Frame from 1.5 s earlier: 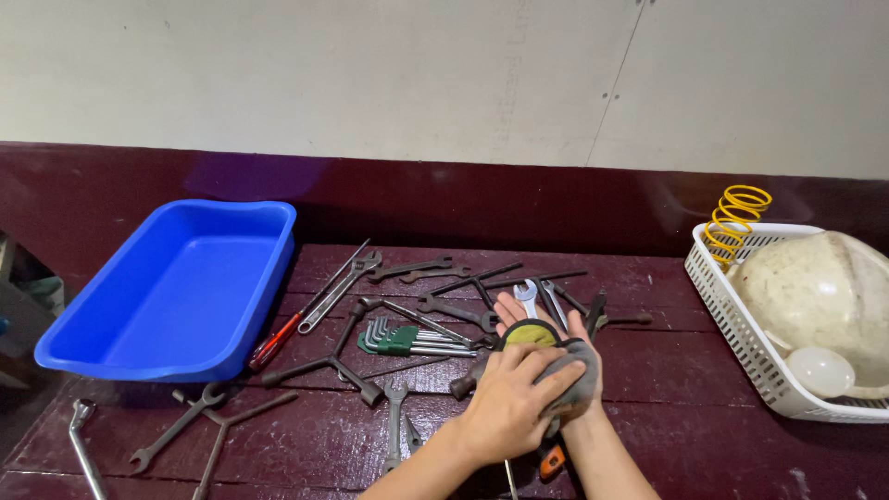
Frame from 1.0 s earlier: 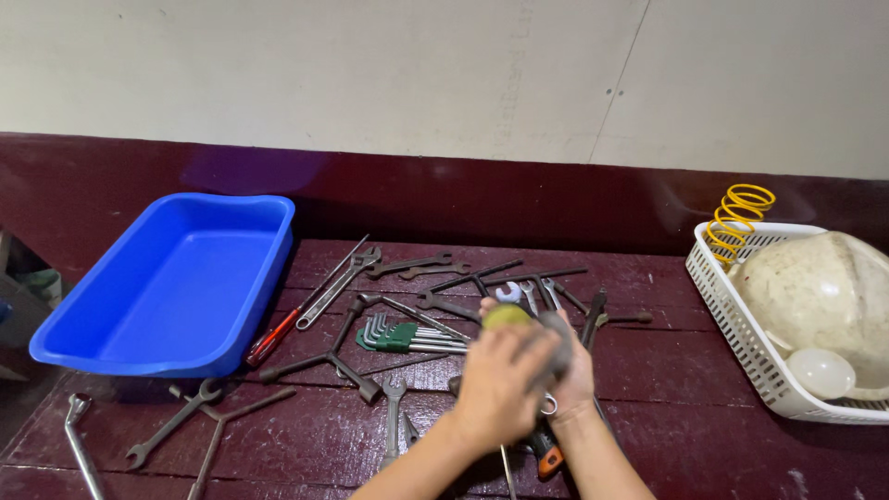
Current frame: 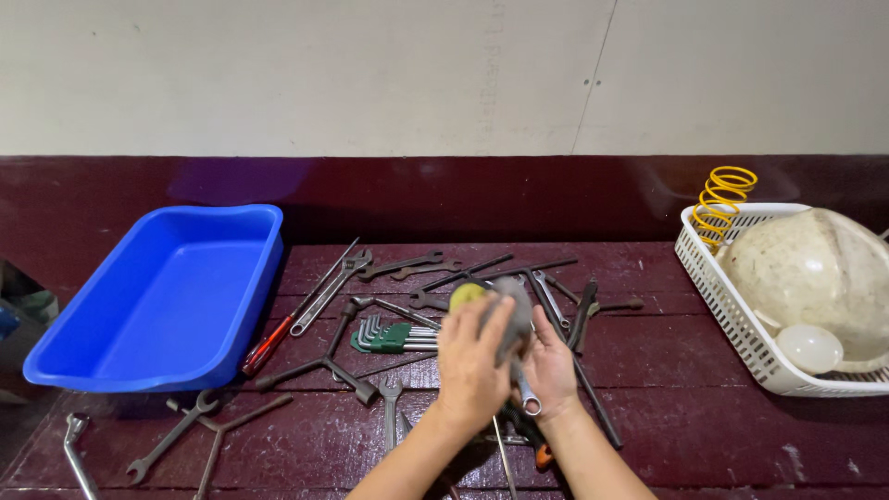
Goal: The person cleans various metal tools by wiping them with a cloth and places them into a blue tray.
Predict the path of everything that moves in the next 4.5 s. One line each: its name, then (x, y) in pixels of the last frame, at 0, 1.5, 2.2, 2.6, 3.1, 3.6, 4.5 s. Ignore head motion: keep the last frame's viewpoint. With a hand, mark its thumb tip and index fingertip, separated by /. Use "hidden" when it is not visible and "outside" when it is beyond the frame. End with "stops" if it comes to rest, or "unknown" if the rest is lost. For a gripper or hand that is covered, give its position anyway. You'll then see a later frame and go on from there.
grey and yellow cloth: (500, 314) (555, 363) (542, 351) (538, 341) (504, 317) (507, 318) (470, 358)
larger silver combination wrench: (515, 361) (538, 322) (527, 327) (528, 343) (515, 359) (517, 366) (519, 321)
left hand: (511, 342)/(505, 298) (543, 400)/(574, 357) (536, 388)/(556, 345) (543, 382)/(551, 337) (512, 351)/(515, 308) (512, 350)/(514, 303) (475, 352)/(462, 315)
right hand: (543, 307)/(501, 297) (579, 302)/(516, 291) (567, 302)/(505, 293) (559, 304)/(495, 301) (542, 316)/(504, 302) (542, 313)/(510, 299) (543, 289)/(529, 270)

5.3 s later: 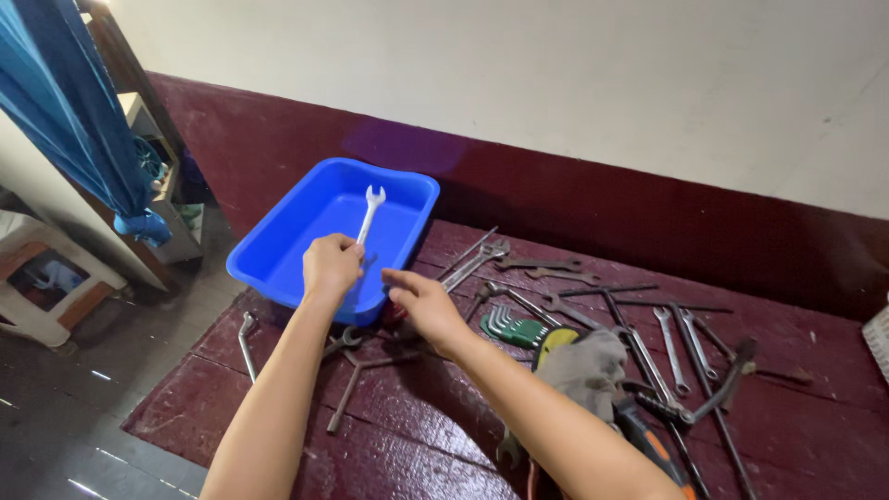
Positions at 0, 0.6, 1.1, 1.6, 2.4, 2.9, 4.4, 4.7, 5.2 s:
grey and yellow cloth: (579, 372) (579, 372) (573, 383) (598, 363) (539, 305) (552, 322) (653, 331) (665, 345) (666, 345)
larger silver combination wrench: (365, 225) (399, 231) (447, 245) (447, 245) hidden hidden hidden hidden hidden
smaller silver combination wrench: (672, 350) (672, 350) (672, 350) (672, 350) (672, 350) (655, 340) (643, 340) (659, 338) (654, 340)
left hand: (359, 248)/(359, 252) (391, 244)/(386, 236) (566, 346)/(565, 325) (587, 359)/(600, 313) (504, 279)/(527, 267) (523, 294)/(542, 291) (627, 352)/(657, 314) (641, 360)/(673, 331) (635, 362)/(663, 325)
right hand: (392, 293)/(383, 272) (454, 325)/(441, 307) (587, 356)/(592, 325) (636, 338)/(626, 304) (652, 358)/(669, 345) (657, 352)/(662, 350) (651, 399)/(638, 341) (666, 406)/(651, 336) (656, 400)/(647, 334)

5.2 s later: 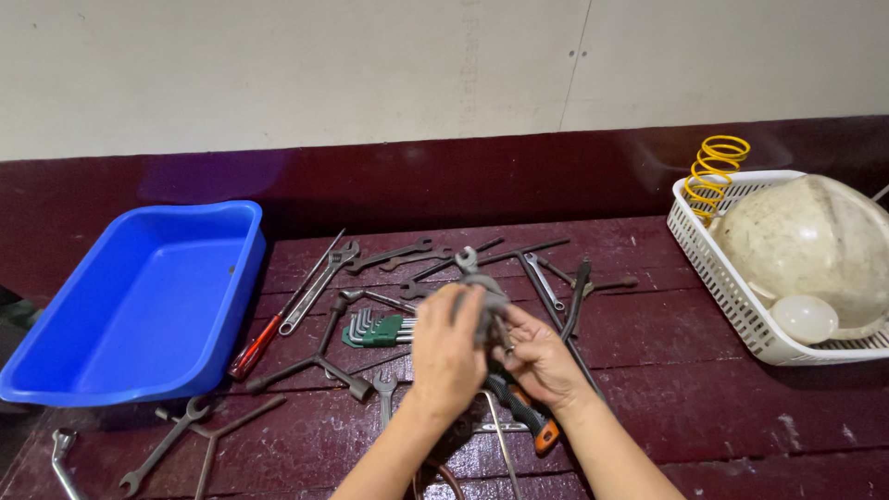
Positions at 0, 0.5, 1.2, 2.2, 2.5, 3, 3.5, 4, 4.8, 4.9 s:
grey and yellow cloth: (481, 310) (482, 316) (471, 309) (455, 296) (483, 315) (482, 313) (472, 308) (470, 306) (507, 336) (498, 327)
smaller silver combination wrench: (488, 301) (488, 300) (483, 305) (482, 325) (485, 298) (487, 311) (499, 327) (501, 332) (500, 313) (500, 318)
left hand: (471, 331)/(479, 289) (481, 341)/(485, 295) (474, 338)/(474, 293) (461, 323)/(460, 282) (479, 345)/(486, 300) (472, 340)/(474, 294) (473, 337)/(475, 291) (475, 339)/(476, 289) (507, 371)/(518, 325) (500, 359)/(507, 313)
right hand: (507, 355)/(487, 296) (509, 356)/(488, 301) (503, 364)/(482, 307) (498, 366)/(474, 307) (500, 336)/(484, 306) (506, 322)/(487, 298) (510, 319)/(486, 307) (511, 318)/(490, 311) (538, 298)/(493, 303) (538, 299)/(492, 303)

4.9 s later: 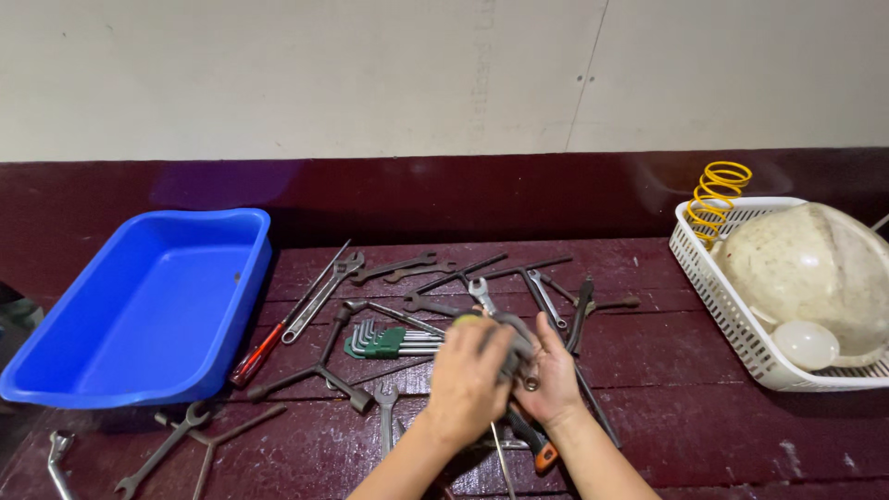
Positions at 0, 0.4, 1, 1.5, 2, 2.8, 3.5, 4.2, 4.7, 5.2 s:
grey and yellow cloth: (503, 343) (520, 364) (516, 349) (524, 353) (520, 352) (496, 318) (509, 342) (502, 318) stops
left hand: (504, 376)/(512, 330) (513, 397)/(527, 353) (514, 387)/(524, 339) (519, 393)/(531, 345) (513, 388)/(525, 343) (500, 355)/(501, 302) (513, 376)/(525, 328) (511, 343)/(519, 303) (515, 353)/(524, 310) (508, 353)/(522, 310)

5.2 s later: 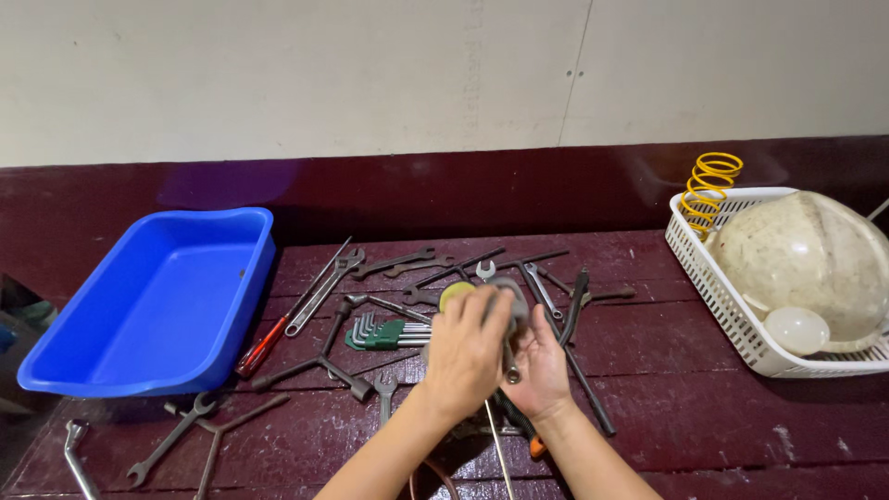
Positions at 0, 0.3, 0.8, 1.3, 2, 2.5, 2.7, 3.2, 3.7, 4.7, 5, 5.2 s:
grey and yellow cloth: (495, 307) (514, 342) (515, 347) (516, 349) (487, 292) (490, 289) (512, 339) (509, 328) (509, 328) (520, 350) (466, 290) (479, 293)
smaller silver combination wrench: (500, 322) (509, 309) (509, 312) (509, 308) (505, 335) (508, 331) (510, 310) (506, 307) (507, 311) (516, 309) (508, 321) (506, 335)
left hand: (497, 338)/(510, 295) (512, 375)/(532, 330) (515, 380)/(534, 333) (521, 379)/(536, 335) (499, 320)/(504, 279) (502, 318)/(507, 276) (519, 373)/(531, 326) (513, 360)/(525, 314) (514, 355)/(523, 309) (519, 376)/(532, 334) (479, 288)/(462, 256) (494, 278)/(475, 255)
right hand: (541, 305)/(497, 299) (551, 303)/(495, 292) (554, 302)/(496, 293) (556, 301)/(498, 290) (542, 306)/(501, 302) (546, 302)/(503, 299) (554, 305)/(504, 294) (551, 300)/(504, 292) (550, 304)/(501, 299) (553, 301)/(502, 293) (516, 311)/(496, 302) (514, 316)/(499, 321)

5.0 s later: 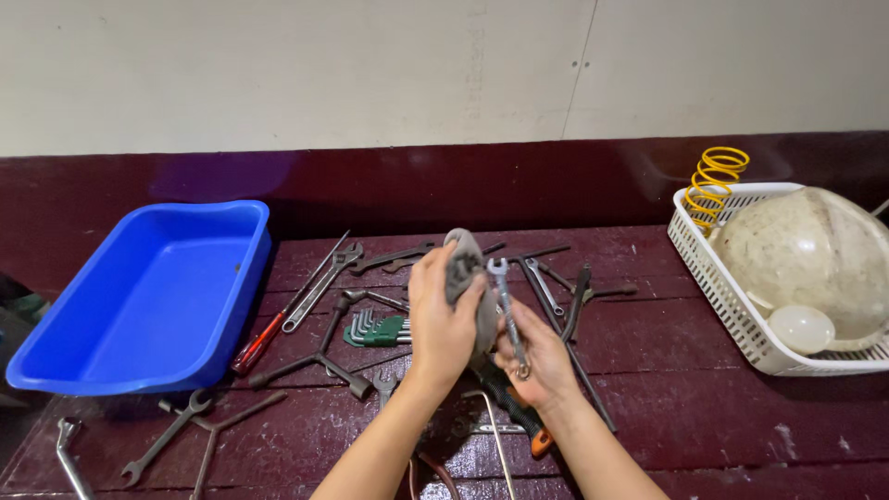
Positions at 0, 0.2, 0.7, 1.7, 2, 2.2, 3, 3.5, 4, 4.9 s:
grey and yellow cloth: (469, 287) (481, 290) (480, 289) (472, 296) (461, 300) (465, 301) (507, 318) (505, 292) (516, 312) (514, 304)
left hand: (483, 285)/(466, 252) (497, 275)/(478, 252) (491, 268)/(482, 263) (492, 290)/(458, 262) (472, 280)/(453, 265) (477, 285)/(459, 271) (512, 358)/(509, 305) (504, 315)/(505, 274) (518, 339)/(526, 295) (512, 331)/(521, 289)
right hand: (518, 308)/(498, 299) (516, 314)/(501, 319) (513, 317)/(498, 305) (494, 365)/(487, 295) (500, 363)/(490, 297) (505, 356)/(489, 297) (526, 322)/(518, 302) (554, 312)/(525, 296) stops

